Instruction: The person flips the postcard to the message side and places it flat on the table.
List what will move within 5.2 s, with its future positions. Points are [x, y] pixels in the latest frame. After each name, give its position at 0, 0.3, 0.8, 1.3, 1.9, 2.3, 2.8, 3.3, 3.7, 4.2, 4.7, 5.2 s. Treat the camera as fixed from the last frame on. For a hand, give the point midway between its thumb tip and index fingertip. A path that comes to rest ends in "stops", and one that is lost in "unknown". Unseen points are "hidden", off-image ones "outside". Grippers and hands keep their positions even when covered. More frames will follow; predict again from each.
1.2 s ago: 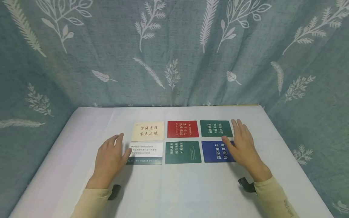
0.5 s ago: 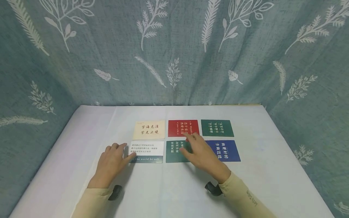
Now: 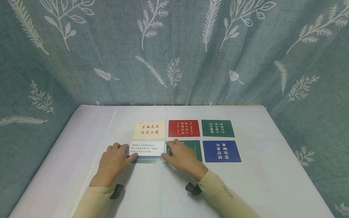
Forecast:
right hand: [160, 150] [158, 151] [159, 152] [160, 151] [159, 150] [158, 152] [159, 152] [160, 150] [158, 146] [158, 148] [159, 146] [159, 143]

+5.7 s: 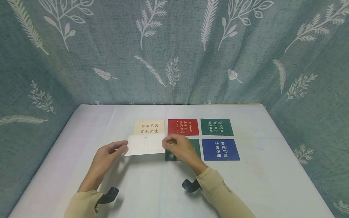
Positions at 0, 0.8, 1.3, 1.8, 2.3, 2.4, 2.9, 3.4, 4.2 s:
left hand: [124, 143] [120, 140] [122, 143] [125, 148] [125, 150] [126, 150] [126, 151] [126, 151] [140, 146]
right hand: [159, 143] [158, 140] [158, 144] [157, 152] [157, 152] [158, 153] [158, 154] [158, 153] [176, 142]

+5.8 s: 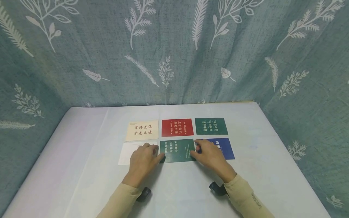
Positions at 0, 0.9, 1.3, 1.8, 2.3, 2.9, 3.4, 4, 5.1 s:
green postcard with white text: [178, 151] [178, 150] [178, 151] [179, 147] [180, 147] [179, 146] [179, 146] [179, 146] [181, 143]
left hand: [157, 152] [158, 151] [158, 152] [156, 145] stops
right hand: [188, 147] [187, 151] [186, 150] [191, 142] [193, 142] stops

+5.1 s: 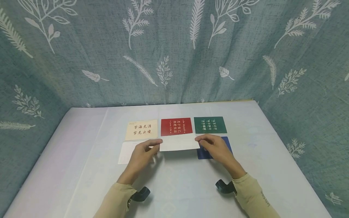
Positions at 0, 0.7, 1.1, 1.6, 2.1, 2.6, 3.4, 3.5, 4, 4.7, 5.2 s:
green postcard with white text: [179, 142] [178, 142] [177, 141] [176, 140] [177, 143] [177, 148] stops
left hand: [157, 144] [158, 144] [155, 143] [154, 141] [155, 143] [156, 147] [156, 152] [156, 152] [156, 154] [157, 147] [167, 143]
right hand: [193, 141] [192, 139] [192, 139] [190, 139] [190, 142] [190, 146] [189, 149] [189, 150] [189, 150] [194, 145] [206, 139]

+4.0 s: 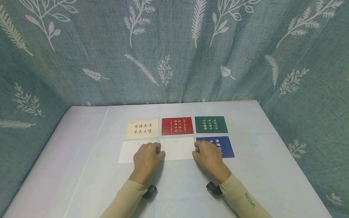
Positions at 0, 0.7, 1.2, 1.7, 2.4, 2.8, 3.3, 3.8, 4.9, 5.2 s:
left hand: [156, 153] [158, 146] [168, 143] [182, 142] [194, 147] [194, 148] [194, 151] [195, 149] [194, 141] [195, 143]
right hand: [190, 149] [195, 144] [207, 139] [221, 138] [227, 143] [226, 146] [224, 146] [225, 146] [231, 140] [230, 141]

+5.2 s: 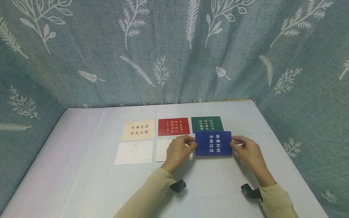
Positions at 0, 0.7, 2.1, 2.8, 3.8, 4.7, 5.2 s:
left hand: [191, 143] [190, 143] [191, 140] [190, 137] [192, 140] [191, 151] [190, 152]
right hand: [226, 140] [226, 143] [225, 140] [226, 139] [226, 141] [223, 148] [224, 147]

